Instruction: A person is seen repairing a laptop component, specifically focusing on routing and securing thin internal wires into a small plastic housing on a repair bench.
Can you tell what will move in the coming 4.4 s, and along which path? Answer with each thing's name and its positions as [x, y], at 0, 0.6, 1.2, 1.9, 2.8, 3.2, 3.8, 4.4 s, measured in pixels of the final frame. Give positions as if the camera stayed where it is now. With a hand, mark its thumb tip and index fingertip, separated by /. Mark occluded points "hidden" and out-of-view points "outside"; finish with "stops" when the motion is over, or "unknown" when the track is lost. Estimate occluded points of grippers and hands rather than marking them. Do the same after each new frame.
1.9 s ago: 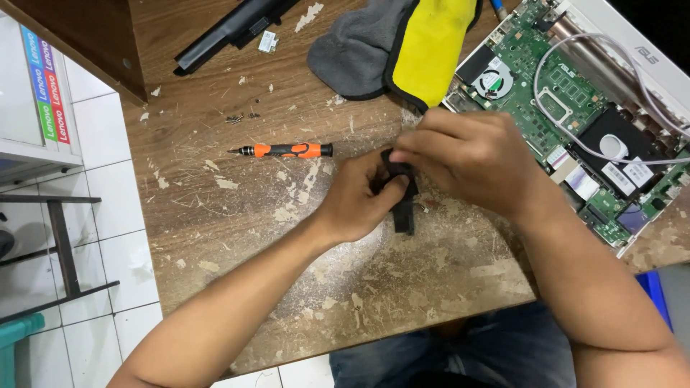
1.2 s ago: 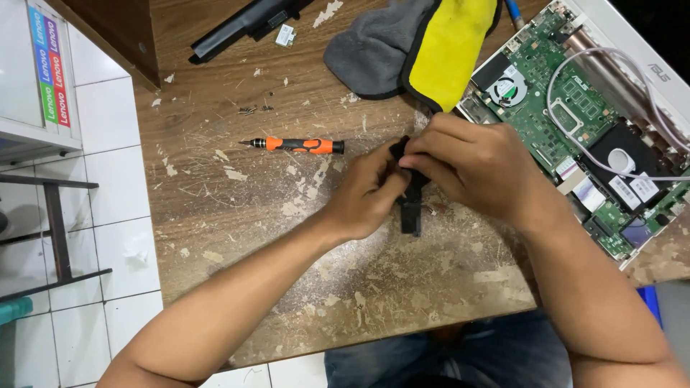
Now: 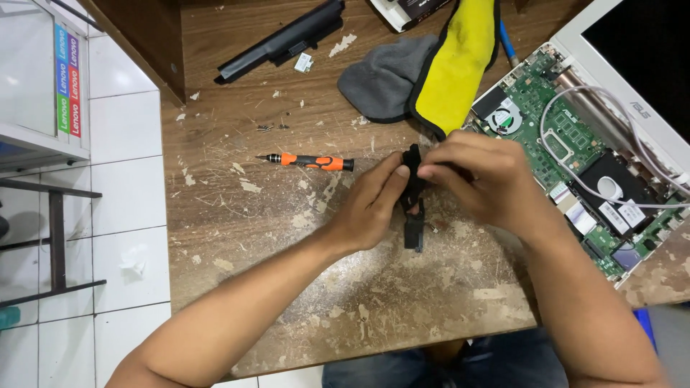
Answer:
small black hand tool: [453, 169] [445, 164] [436, 166] [436, 164] [444, 162] [445, 165] [444, 165] [449, 170]
left hand: [407, 173]/[426, 187] [398, 166]/[421, 183] [395, 165]/[419, 175] [404, 180]/[425, 163] [403, 173]/[422, 153] [405, 176]/[425, 159] [407, 179]/[431, 163] [409, 180]/[430, 165]
right hand: [418, 165]/[414, 165] [416, 161]/[416, 161] [412, 169]/[409, 167] [422, 177]/[416, 171] [427, 167]/[422, 166] [424, 169]/[418, 167] [425, 172]/[417, 170] [425, 178]/[416, 176]

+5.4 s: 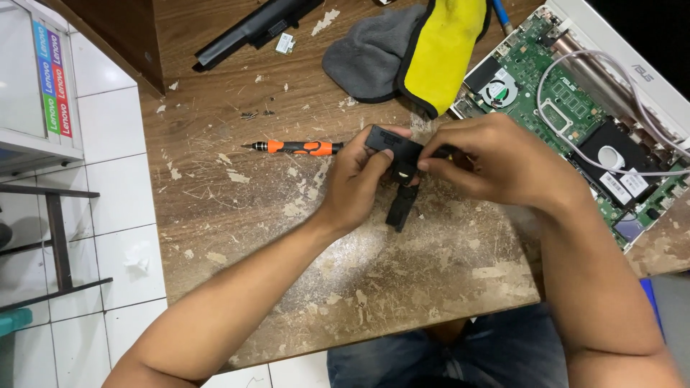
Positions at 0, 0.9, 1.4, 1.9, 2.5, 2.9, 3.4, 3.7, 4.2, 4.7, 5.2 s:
small black hand tool: [446, 153] [448, 151] [444, 149] [429, 156] [445, 154] [443, 157] [435, 156] [437, 149] [434, 147] [445, 145] [441, 137]
left hand: [391, 150]/[408, 135] [396, 151]/[412, 138] [393, 145]/[415, 140] [392, 144]/[418, 144] [396, 148]/[422, 152] [397, 145]/[423, 147] [390, 143]/[416, 145] [389, 142]/[415, 145] [388, 141]/[413, 144] [387, 138]/[412, 138] [388, 139]/[412, 144]
right hand: [422, 172]/[415, 168] [423, 173]/[419, 166] [415, 166]/[413, 157] [410, 170]/[406, 164] [421, 169]/[418, 164] [421, 169]/[418, 167] [417, 166]/[417, 170] [413, 161]/[413, 153] [413, 162]/[411, 158] [425, 154]/[427, 155] [418, 150]/[416, 143]

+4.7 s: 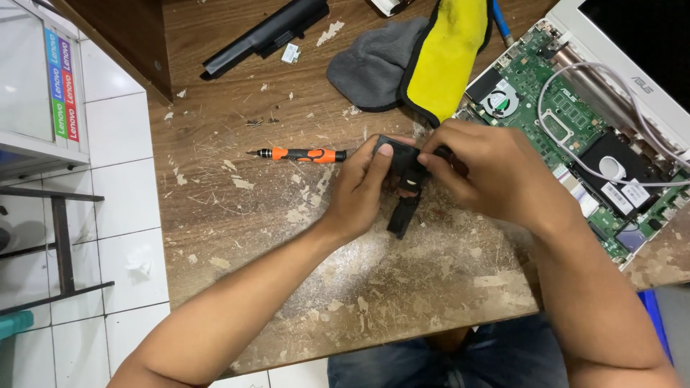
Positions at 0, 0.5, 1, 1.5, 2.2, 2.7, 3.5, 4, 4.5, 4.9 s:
small black hand tool: [445, 154] [441, 147] [429, 163] [433, 160] [431, 162] [450, 158] [455, 153] [430, 164] [428, 173] [424, 158]
right hand: [425, 163]/[428, 165] [419, 159]/[417, 153] [415, 174]/[414, 170] [413, 175]/[411, 167] [413, 172]/[408, 166] [422, 179]/[422, 174] [421, 169]/[425, 166] [412, 172]/[414, 175] [409, 173]/[412, 179] [406, 159]/[413, 164]

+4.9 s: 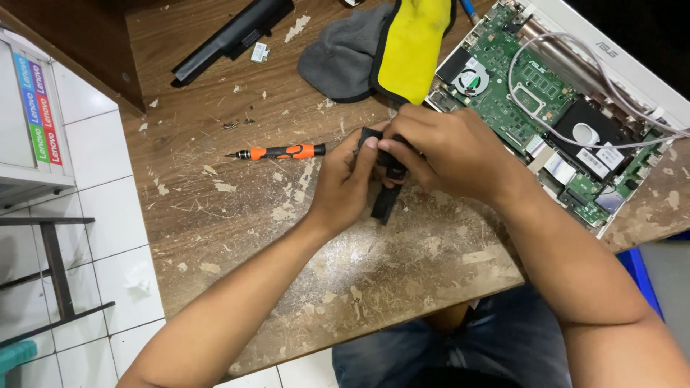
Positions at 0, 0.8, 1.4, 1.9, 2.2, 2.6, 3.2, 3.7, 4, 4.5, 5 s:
black plastic speaker housing: [383, 152] [382, 144] [378, 139] [378, 138] [378, 136] [376, 131] [377, 141] [340, 165] [340, 161] [348, 164] [371, 162]
small black hand tool: [401, 140] [407, 134] [410, 152] [417, 124] [412, 137] [413, 134] [414, 126] [404, 132] [404, 136] [406, 134] [409, 125]
left hand: [367, 138]/[392, 129] [366, 135]/[388, 115] [362, 134]/[383, 114] [358, 133]/[378, 113] [363, 134]/[379, 115] [359, 131]/[376, 114] [357, 130]/[376, 130] [338, 139]/[352, 149] [354, 157]/[348, 144] [350, 155]/[375, 128] [373, 137]/[380, 118]
right hand: [383, 142]/[392, 147] [388, 139]/[396, 139] [394, 161]/[391, 164] [399, 130]/[397, 130] [393, 152]/[390, 149] [392, 143]/[394, 141] [407, 139]/[421, 136] [411, 140]/[412, 141] [405, 147]/[405, 142] [406, 146]/[406, 145] [390, 150]/[384, 139]

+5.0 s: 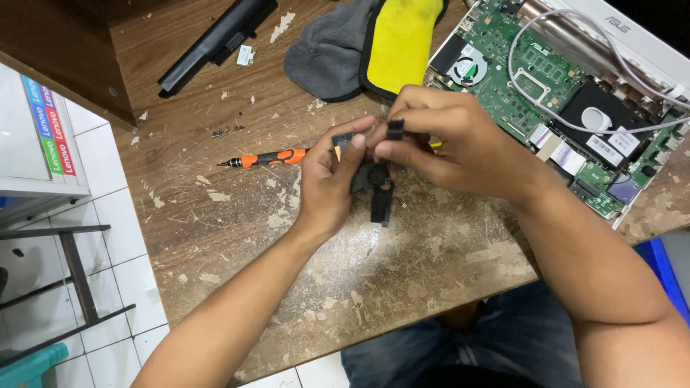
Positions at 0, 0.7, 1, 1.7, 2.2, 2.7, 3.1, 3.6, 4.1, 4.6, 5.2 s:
black plastic speaker housing: [362, 167] [368, 178] [363, 180] [355, 176] [364, 180] [364, 180] [363, 186] [371, 186] [370, 173] stops
small black hand tool: [396, 130] [392, 156] [383, 155] [375, 140] [389, 147] [384, 141] [392, 158] [406, 162] [419, 146] [421, 155] [410, 152]
left hand: [361, 142]/[370, 120] [362, 141]/[370, 144] [354, 135]/[368, 146] [339, 133]/[365, 138] [345, 132]/[369, 128] [369, 133]/[388, 137] [370, 131]/[387, 130] [373, 132]/[385, 126] [370, 118]/[386, 114] [359, 116]/[385, 119] [360, 120]/[385, 109]
right hand: [376, 157]/[371, 146] [370, 182]/[366, 170] [360, 170]/[352, 161] [359, 160]/[358, 151] [359, 167]/[359, 162] [361, 159]/[362, 153] [364, 173]/[365, 166] [373, 177]/[374, 172] [387, 149]/[384, 145] [388, 162]/[384, 160] [381, 157]/[379, 155]

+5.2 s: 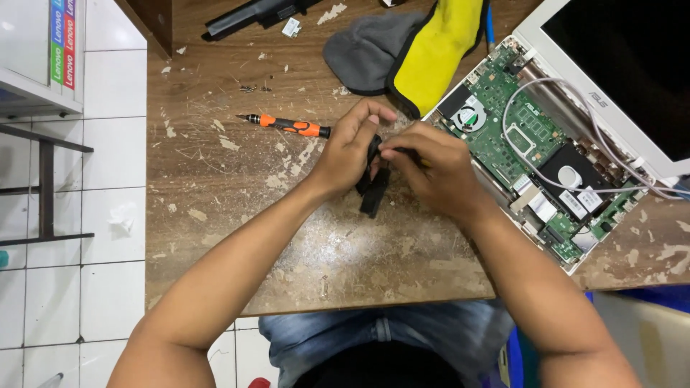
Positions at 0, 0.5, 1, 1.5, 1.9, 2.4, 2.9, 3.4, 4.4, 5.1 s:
black plastic speaker housing: [369, 165] [375, 176] [373, 181] [373, 181] [374, 182] [378, 181] [379, 179] stops
small black hand tool: [406, 153] [421, 143] [424, 155] [418, 153] [416, 154] [413, 154] [415, 151] [413, 150] [411, 153] [437, 136]
left hand: [372, 116]/[396, 113] [392, 129]/[406, 128] [383, 130]/[399, 126] stops
right hand: [382, 150]/[380, 147] [395, 147]/[391, 149] [399, 161]/[393, 167] [392, 153]/[388, 156] [389, 159]/[385, 162] [391, 156]/[389, 156] [390, 149]/[391, 152] [391, 151]/[392, 156] [392, 152]/[393, 158] [408, 136]/[407, 138]

